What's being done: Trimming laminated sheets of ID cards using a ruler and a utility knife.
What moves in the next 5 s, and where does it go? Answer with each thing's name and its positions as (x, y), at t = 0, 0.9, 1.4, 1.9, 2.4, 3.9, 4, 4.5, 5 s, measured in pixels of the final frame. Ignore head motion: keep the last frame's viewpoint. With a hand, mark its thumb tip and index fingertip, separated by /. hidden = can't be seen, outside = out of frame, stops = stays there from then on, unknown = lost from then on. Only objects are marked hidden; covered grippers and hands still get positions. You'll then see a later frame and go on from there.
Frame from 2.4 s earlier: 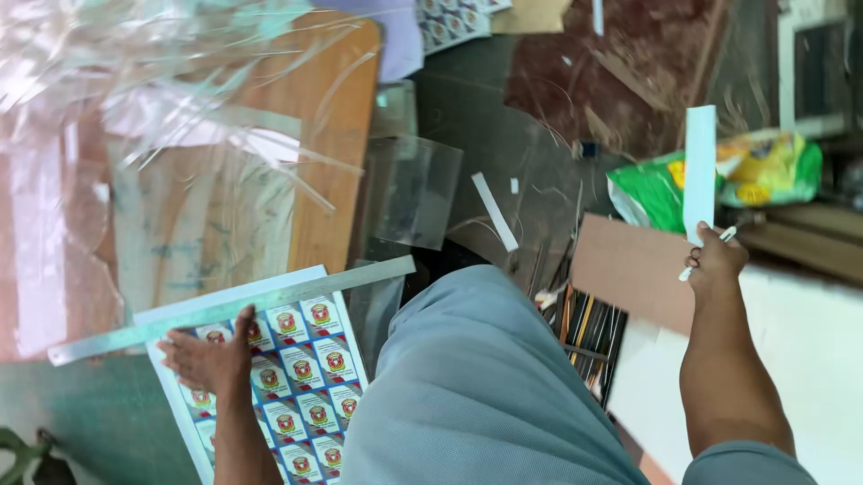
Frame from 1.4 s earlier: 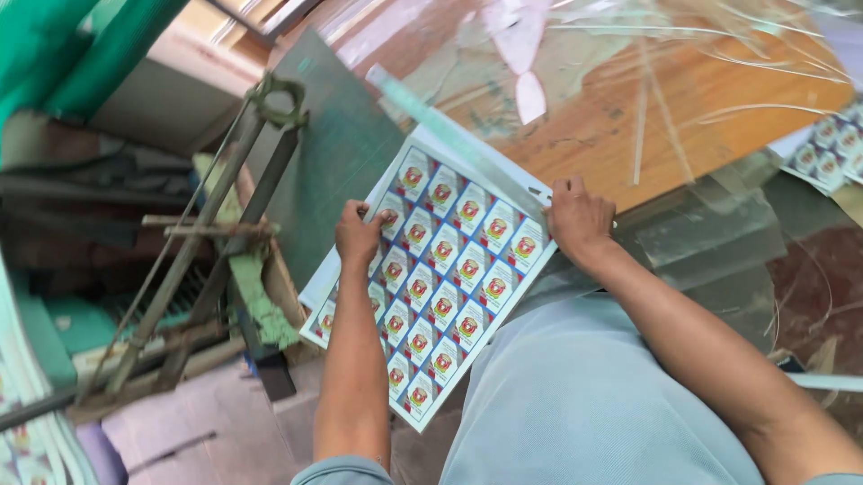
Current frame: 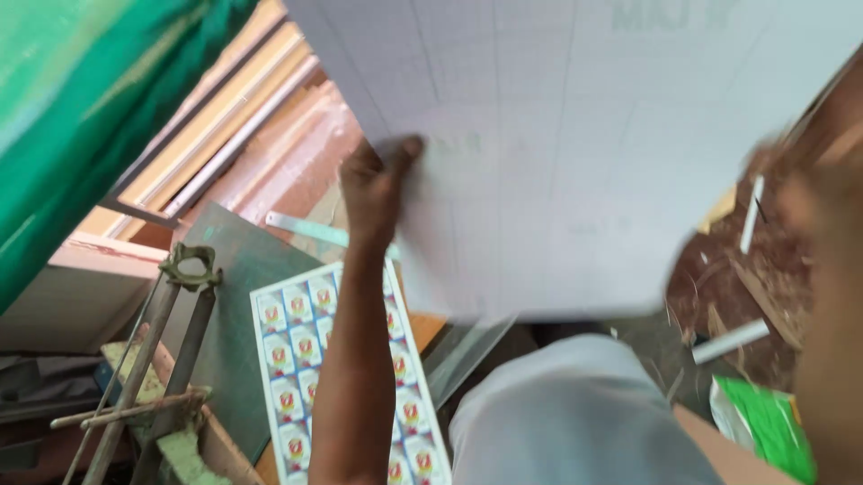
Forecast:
laminated ID card sheet: (344, 384) (344, 384) (344, 384) (344, 384) (341, 356) (318, 340) (317, 336) (297, 347) (331, 335)
steel ruler: (348, 240) (348, 240) (348, 240) (348, 240) (348, 240) (331, 290) (335, 294) (333, 288) (346, 268)
white utility knife: hidden (789, 183) (706, 209) (674, 140) (598, 203) (450, 357) (455, 360) (460, 346) (482, 332)
large white backing sheet: (566, 148) (709, 92) (612, 158) (581, 119) hidden hidden hidden hidden hidden
left hand: (415, 146)/(414, 140) (535, 267)/(486, 217) (545, 261)/(492, 210) (548, 266)/(492, 217) (427, 295)/(398, 278) (319, 429)/(326, 427) (315, 430)/(323, 429) (324, 391)/(285, 392) (356, 255)/(296, 226)

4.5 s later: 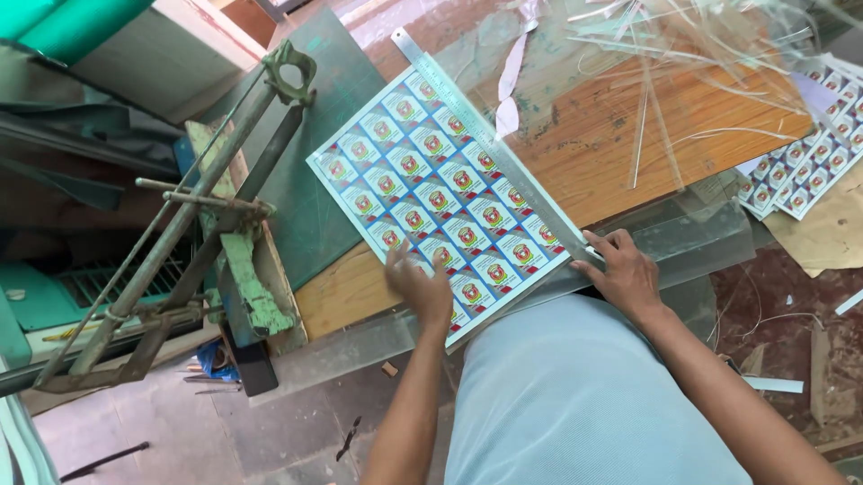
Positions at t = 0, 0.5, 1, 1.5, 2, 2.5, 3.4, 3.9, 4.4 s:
laminated ID card sheet: (434, 199) (467, 189) (467, 162) (471, 161) (475, 156) (450, 150) (408, 142) (400, 140) (402, 147)
steel ruler: (496, 155) (509, 144) (504, 136) (503, 133) (505, 132) (500, 133) (499, 153) (492, 152) (491, 153)
white utility knife: (593, 255) (613, 251) (614, 256) (614, 254) (616, 254) (615, 251) (462, 63) hidden hidden
left hand: (436, 252)/(401, 239) (499, 138)/(448, 86) (503, 141)/(445, 79) (503, 141)/(446, 77) (506, 140)/(446, 78) (501, 140)/(442, 73) (495, 156)/(443, 81) (489, 160)/(443, 84) (490, 162)/(444, 87)
right hand: (577, 263)/(586, 232) (603, 256)/(598, 225) (599, 254)/(597, 227) (599, 251)/(598, 222) (600, 253)/(599, 224) (603, 254)/(598, 223) (468, 69)/(466, 60) (454, 80)/(444, 61) (456, 84)/(449, 71)

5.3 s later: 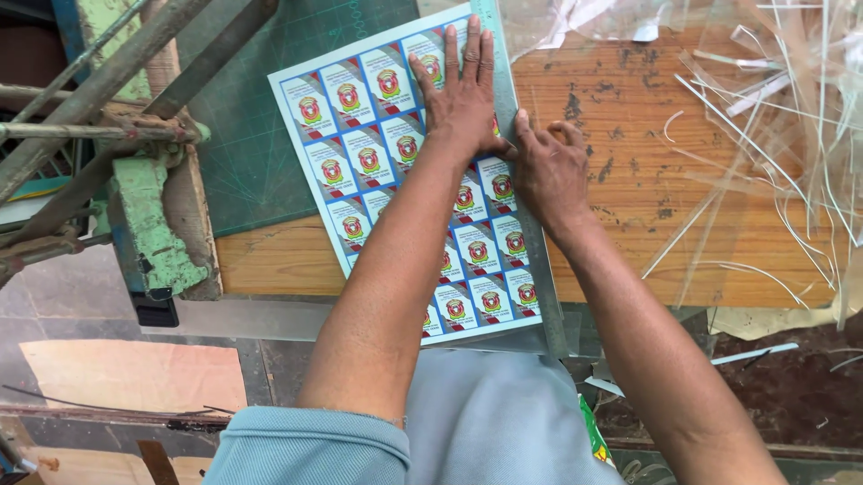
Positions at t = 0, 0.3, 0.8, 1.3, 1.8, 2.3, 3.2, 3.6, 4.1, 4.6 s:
laminated ID card sheet: (411, 186) (417, 182) (419, 179) (427, 172) (425, 177) (421, 174) (436, 170) (440, 209) (312, 194) (381, 237)
steel ruler: (519, 168) (527, 161) (531, 156) (537, 154) (543, 168) (546, 184) (539, 144) (548, 150) (631, 183) (535, 160)
white utility knife: hidden hidden hidden hidden hidden hidden (617, 313) (612, 305) (679, 337) (609, 321)
left hand: (508, 156)/(483, 28) (515, 159)/(486, 28) (520, 146)/(485, 14) (539, 223)/(523, 139) (550, 229)/(521, 133) (550, 224)/(519, 126) (414, 196)/(337, 198) (366, 214)/(350, 208) (294, 294)/(274, 273) (373, 325)/(374, 315)
right hand: (515, 151)/(523, 111) (536, 188)/(537, 149) (553, 230)/(555, 194) (553, 228)/(557, 191) (563, 246)/(567, 212) (585, 318)/(586, 288) (603, 321)/(627, 299) (592, 313)/(614, 305) (637, 330)/(636, 319) (587, 326)/(581, 309)

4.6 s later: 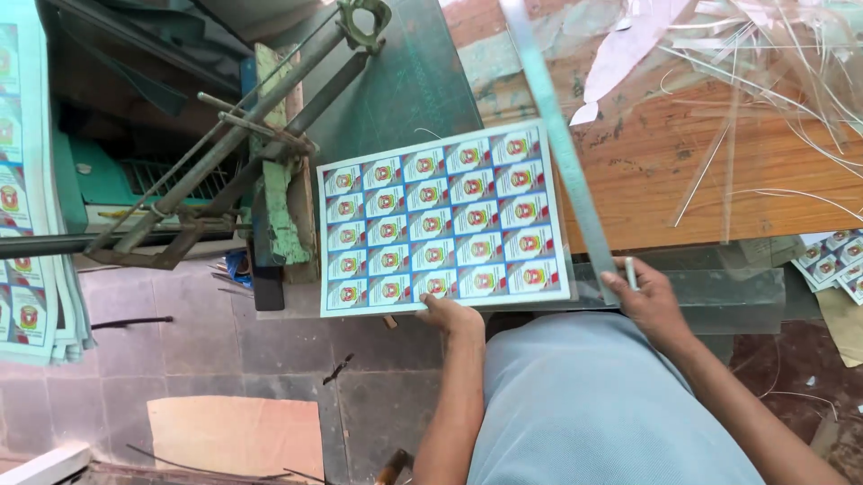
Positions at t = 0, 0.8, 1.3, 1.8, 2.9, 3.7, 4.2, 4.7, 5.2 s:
laminated ID card sheet: (438, 224) (464, 239) (474, 235) (483, 231) (486, 229) (480, 228) (479, 230) (479, 229) (466, 226)
steel ruler: (560, 141) (565, 154) (559, 157) (580, 188) (562, 167) (557, 169) (555, 172) (555, 164) (558, 180)
white utility knife: (630, 273) (629, 267) (645, 284) (678, 309) (637, 281) (633, 285) (632, 289) (635, 287) (617, 199)
left hand: (425, 295)/(425, 296) (520, 243)/(497, 223) (574, 185)/(539, 128) (573, 194)/(531, 126) (572, 195)/(524, 123) (569, 199)/(524, 127) stops
right hand: (610, 276)/(605, 269) (614, 270)/(617, 239) (628, 285)/(629, 255) (667, 315)/(658, 279) (626, 290)/(628, 253) (622, 293)/(622, 257) (622, 297)/(620, 261) (625, 296)/(623, 259) (613, 210)/(618, 180)

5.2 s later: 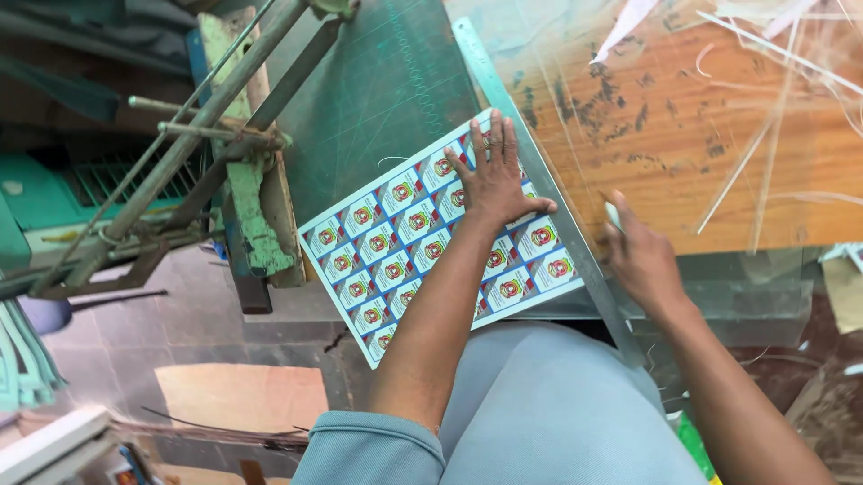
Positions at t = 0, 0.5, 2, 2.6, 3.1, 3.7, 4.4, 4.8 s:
laminated ID card sheet: (442, 242) (418, 236) (411, 233) (414, 236) (422, 233) (429, 246) (363, 234) (404, 196)
steel ruler: (545, 186) (533, 175) (530, 181) (540, 194) (547, 192) (546, 187) (562, 188) (595, 218)
white utility knife: (612, 214) (538, 128) hidden hidden hidden (637, 316) (645, 338) (650, 332)
left hand: (556, 213)/(503, 120) (546, 215)/(502, 115) (542, 217)/(502, 118) (537, 211)/(505, 116) (550, 220)/(512, 118) (527, 197)/(482, 120) (301, 210)/(293, 203) (324, 212)/(318, 207)
right hand: (608, 227)/(614, 190) (542, 139)/(541, 126) (515, 118)/(512, 91) (540, 180)/(533, 145) (592, 304)/(585, 271) (634, 330)/(635, 300) (615, 342)/(634, 329) (614, 333)/(619, 318)

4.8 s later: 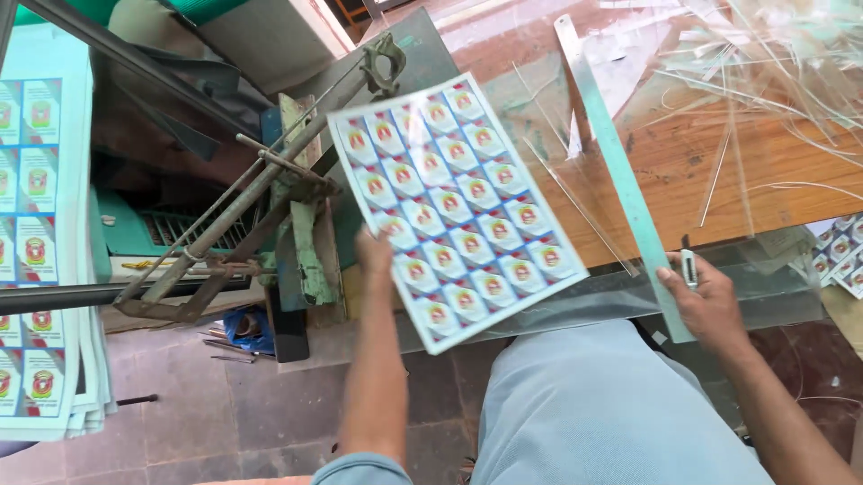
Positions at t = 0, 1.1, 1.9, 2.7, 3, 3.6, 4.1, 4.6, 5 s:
laminated ID card sheet: (452, 209) (500, 198) (504, 205) (500, 216) stops
steel ruler: (623, 182) (517, 180) (525, 180) (536, 160) (539, 151) (544, 156) (542, 152) (545, 155) (548, 157)
white utility knife: (689, 267) (659, 213) (639, 184) (650, 238) (627, 250) (633, 267) (640, 272) (642, 263) (643, 260)
left hand: (385, 226)/(379, 223) (538, 197)/(496, 141) (540, 208)/(499, 138) (547, 187)/(507, 117) (552, 181)/(507, 112) (552, 176)/(503, 107) (548, 173)/(505, 101) (547, 169)/(514, 95) (549, 168)/(518, 95)
right hand: (659, 272)/(659, 264) (647, 222)/(665, 209) (634, 199)/(650, 182) (638, 245)/(651, 224) (623, 260)/(624, 236) (629, 275)/(626, 247) (630, 277)/(633, 253) (627, 274)/(642, 254) (628, 274)/(643, 253)

